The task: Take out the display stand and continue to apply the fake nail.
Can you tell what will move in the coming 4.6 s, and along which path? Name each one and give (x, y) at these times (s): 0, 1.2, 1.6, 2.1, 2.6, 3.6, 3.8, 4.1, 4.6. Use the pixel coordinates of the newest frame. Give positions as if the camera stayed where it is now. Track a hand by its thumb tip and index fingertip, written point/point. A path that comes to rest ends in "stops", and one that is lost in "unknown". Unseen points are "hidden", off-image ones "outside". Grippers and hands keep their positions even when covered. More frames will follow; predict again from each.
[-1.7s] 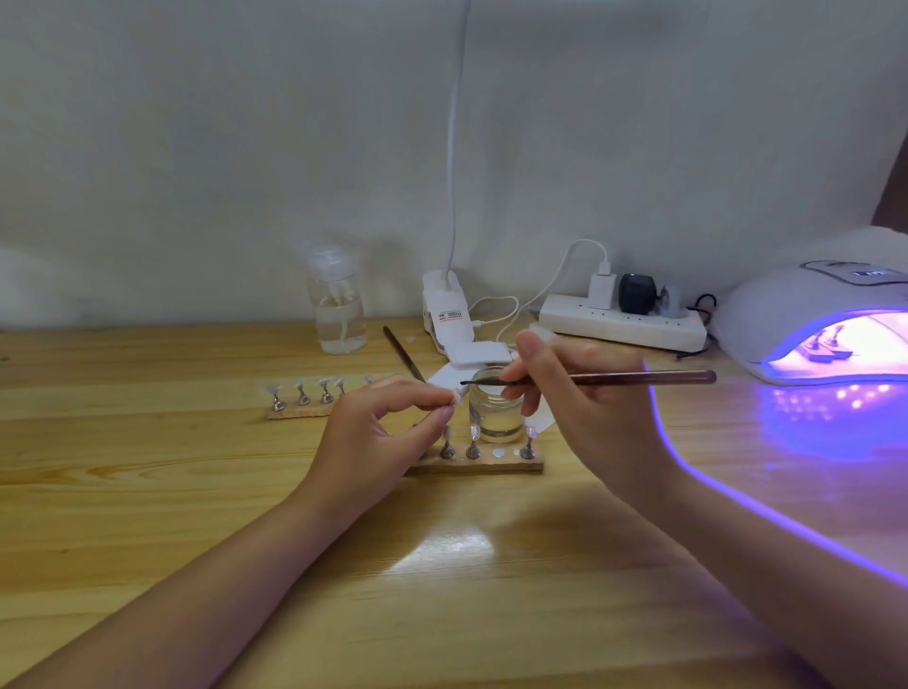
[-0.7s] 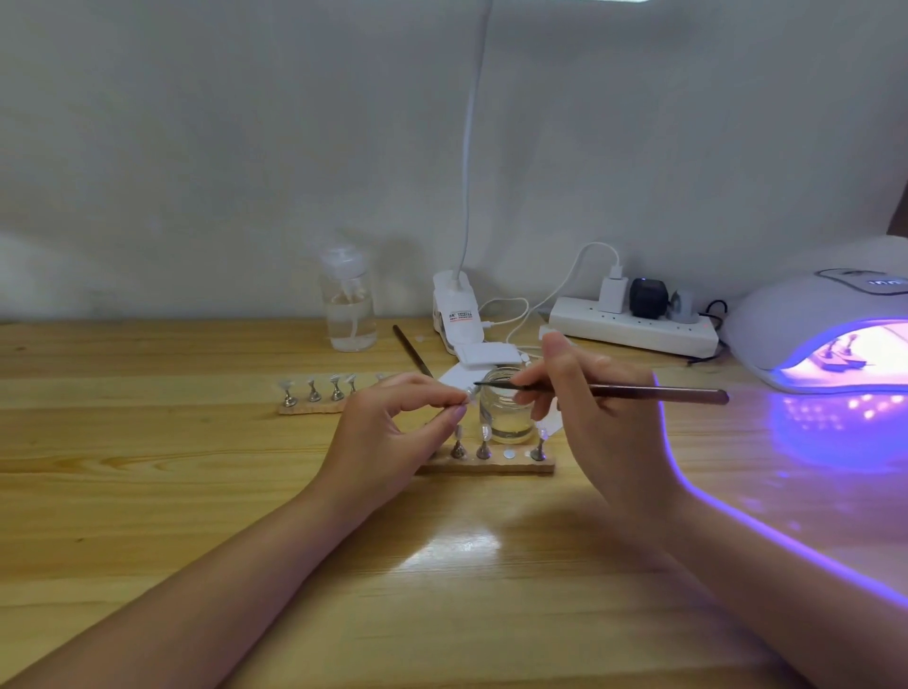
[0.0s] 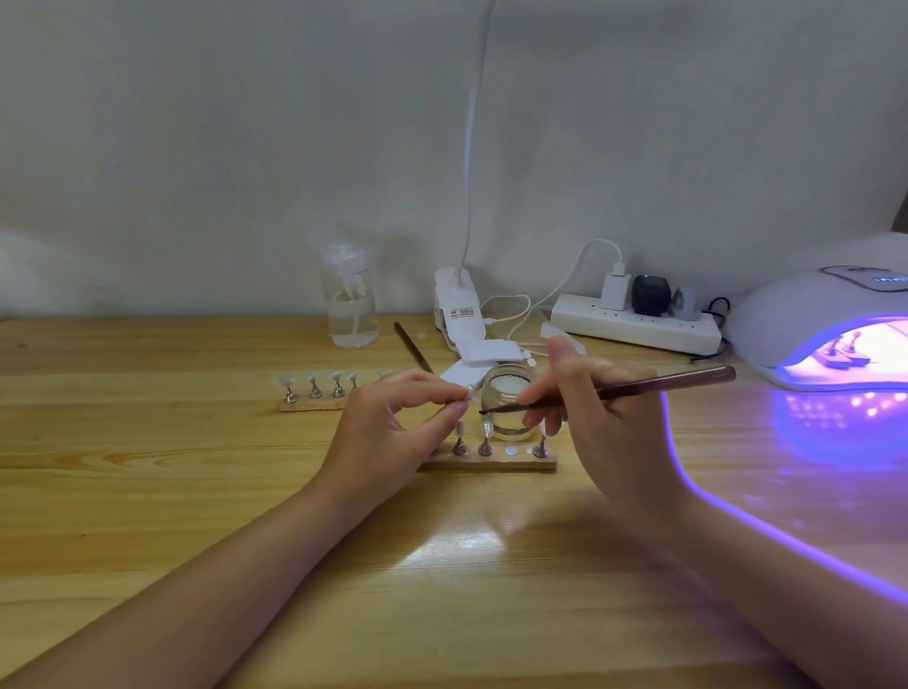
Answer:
brown-handled nail brush: (609, 392) (594, 411) (586, 410) (593, 407) (596, 408) (579, 408) (592, 413) (583, 414) (599, 398)
right hand: (550, 332)/(518, 394) (527, 356)/(499, 393) (524, 356)/(496, 391) (526, 359)/(501, 390) (536, 352)/(503, 391) (526, 352)/(495, 384) (531, 358)/(499, 402) (524, 360)/(492, 400) (546, 340)/(510, 374)

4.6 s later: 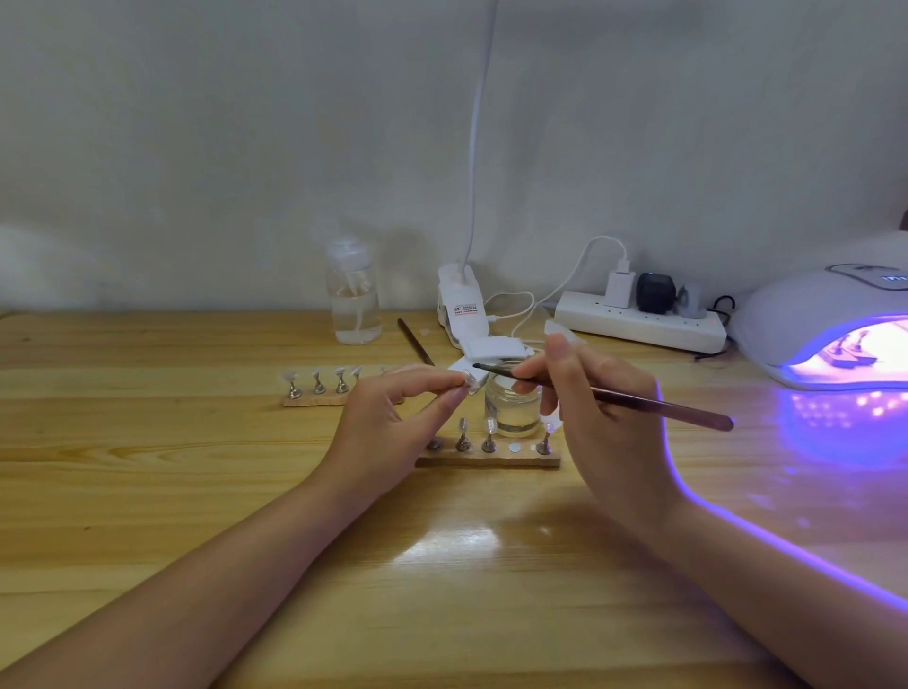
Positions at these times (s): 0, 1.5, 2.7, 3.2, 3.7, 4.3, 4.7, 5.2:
brown-handled nail brush: (604, 395) (562, 412) (576, 421) (610, 417) (606, 419) (567, 421) (608, 396) (572, 312)
metal peg with fake nail: (470, 384) (487, 401) (514, 439) stops
metal peg with fake nail: (545, 442) (545, 442) (545, 442) (545, 442) (548, 440) (501, 413) (485, 397) (475, 388)
left hand: (466, 391)/(480, 375) (493, 412)/(506, 392) (494, 455)/(487, 400) (493, 457)/(489, 397) (495, 456)/(491, 394) (505, 431)/(514, 412) (487, 411)/(497, 380) (471, 403)/(481, 386)
right hand: (551, 336)/(514, 370) (476, 424)/(495, 374) (513, 437)/(519, 410) (541, 419)/(555, 403) (538, 429)/(547, 414) (493, 412)/(507, 394) (547, 348)/(518, 341) (510, 296)/(537, 341)

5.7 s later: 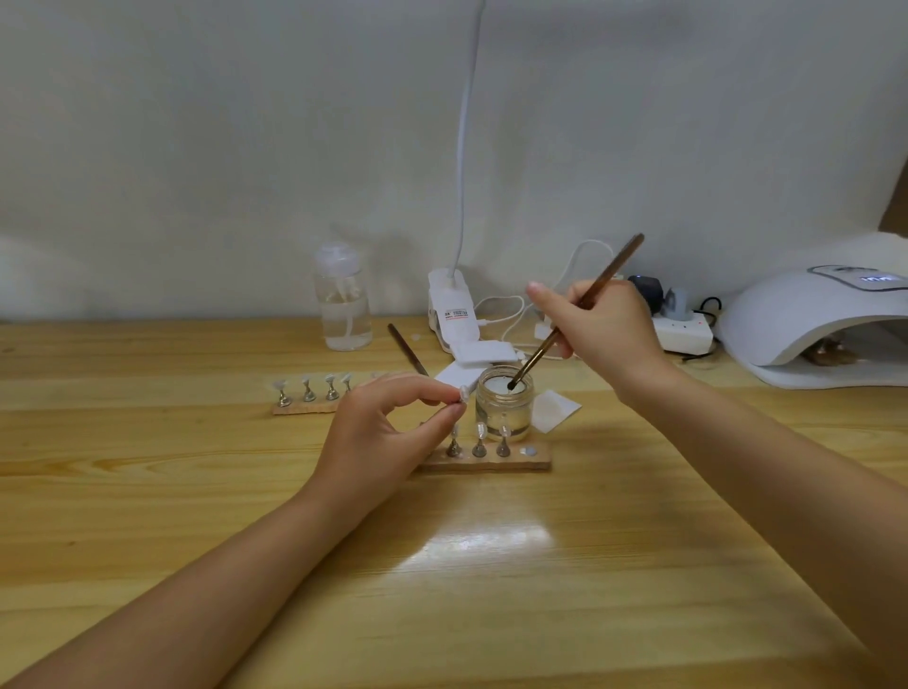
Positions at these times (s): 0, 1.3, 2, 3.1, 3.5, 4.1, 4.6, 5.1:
brown-handled nail brush: (576, 310) (581, 381) (597, 378) (606, 371) (582, 390) stops
right hand: (529, 277)/(552, 329) (526, 333)/(494, 364) (541, 314)/(502, 367) (564, 316)/(515, 361) (526, 330)/(492, 384) (539, 326)/(504, 381) (539, 325)/(501, 379) (542, 330)/(502, 373)

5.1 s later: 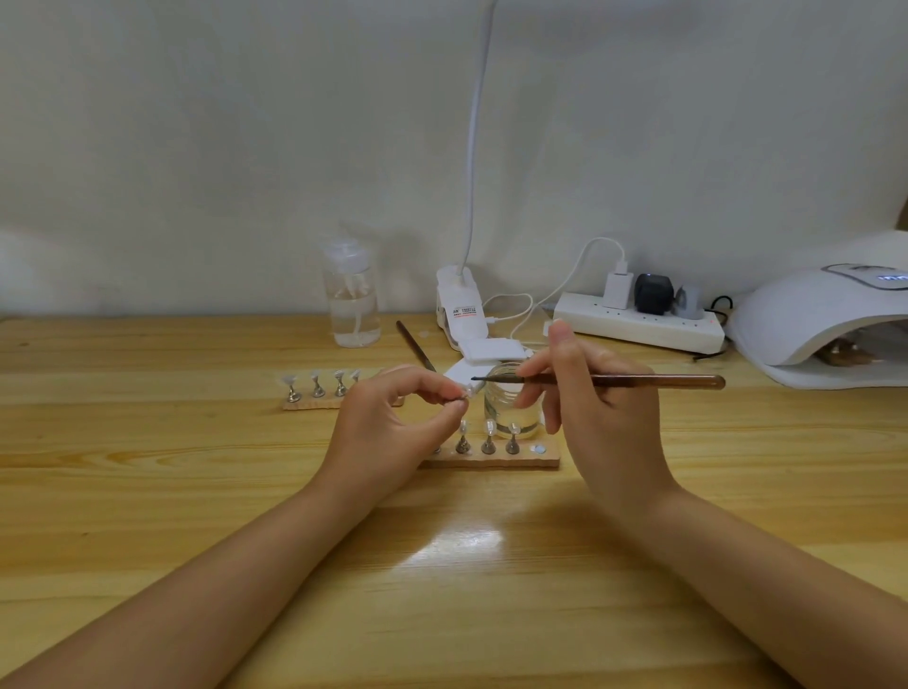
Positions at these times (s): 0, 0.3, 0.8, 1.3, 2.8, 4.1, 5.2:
brown-handled nail brush: (599, 381) (604, 382) (603, 380) (598, 384) (609, 367) (574, 411) (628, 378)
wooden nail display stand: (490, 457) (490, 457) (490, 457) (490, 457) (490, 457) (498, 447) (505, 447)
metal peg with fake nail: (467, 393) (466, 392) (466, 391) (465, 386) (544, 371) hidden (556, 431)
left hand: (464, 406)/(471, 396) (466, 402)/(473, 393) (465, 402)/(468, 392) (465, 400)/(469, 392) (485, 461)/(475, 385) (481, 452)/(468, 431) (476, 453)/(464, 428)
right hand: (554, 325)/(513, 368) (565, 326)/(519, 378) (566, 324)/(517, 379) (557, 326)/(509, 383) (527, 385)/(539, 358) (515, 365)/(480, 410) (590, 325)/(546, 402)

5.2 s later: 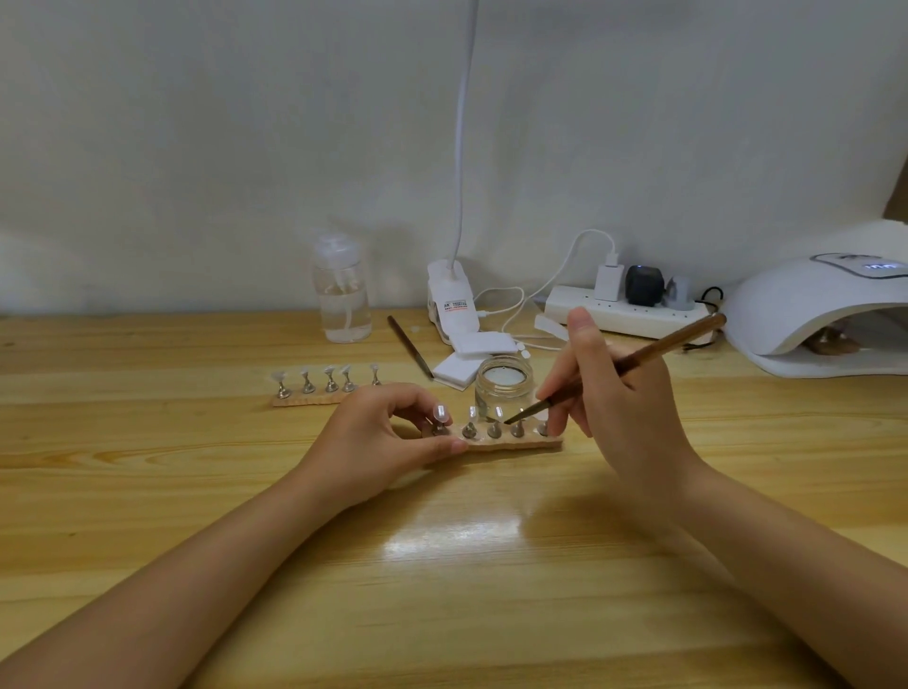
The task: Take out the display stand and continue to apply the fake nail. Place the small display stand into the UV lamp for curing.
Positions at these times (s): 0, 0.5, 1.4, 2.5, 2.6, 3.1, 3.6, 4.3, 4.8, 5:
brown-handled nail brush: (616, 369) (640, 354) (652, 327) (565, 432) stops
wooden nail display stand: (495, 440) (494, 441) (492, 436) (532, 360) (586, 342) (890, 254) (883, 257) (868, 266) (856, 277) (890, 289)
wooden nail display stand: (837, 345) (837, 345) (837, 345) (837, 345) (837, 345) (837, 345) (849, 343) (886, 350) outside outside
left hand: (466, 447)/(453, 422) (462, 445)/(451, 425) (468, 442)/(444, 385) (495, 385)/(454, 332) (546, 363)/(504, 309) (834, 267)/(775, 257) (829, 271)/(799, 267) (809, 282)/(780, 273) (813, 279)/(763, 268) (828, 292)/(778, 278)
right hand: (578, 316)/(535, 395) (606, 300)/(559, 384) (597, 290)/(583, 316) (593, 387)/(571, 388) (627, 377)/(618, 378) (769, 379)/(763, 377) (834, 345)/(859, 347) (864, 347)/(907, 362) outside outside

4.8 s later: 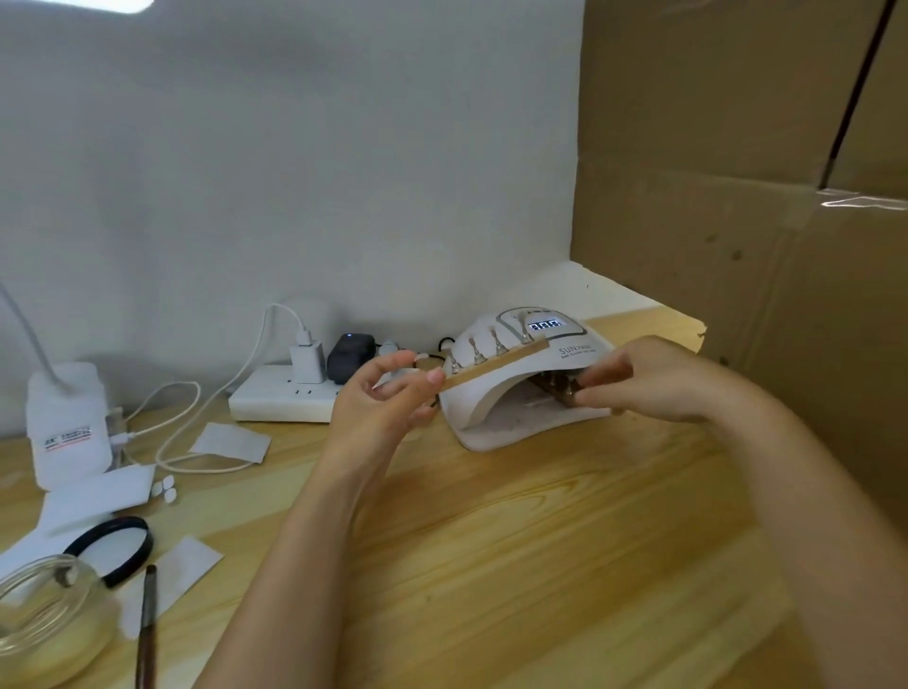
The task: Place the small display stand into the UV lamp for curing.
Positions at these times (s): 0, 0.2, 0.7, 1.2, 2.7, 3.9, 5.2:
wooden nail display stand: (482, 367) (498, 387) (586, 433) (576, 409) (532, 401) stops
wooden nail display stand: (565, 391) (570, 391) (585, 393) (585, 393) (585, 393) (625, 415) (664, 389)
left hand: (441, 376)/(423, 350) (458, 388)/(438, 359) (475, 398)/(465, 363) (457, 382)/(466, 369) (466, 386)/(466, 367) (453, 380)/(461, 367) (462, 388)/(468, 368)
right hand: (558, 395)/(569, 389) (552, 396)/(544, 382) (643, 440)/(628, 409) (591, 422)/(591, 415) (542, 296)/(532, 315) (643, 443)/(662, 446) (627, 395)/(666, 430)

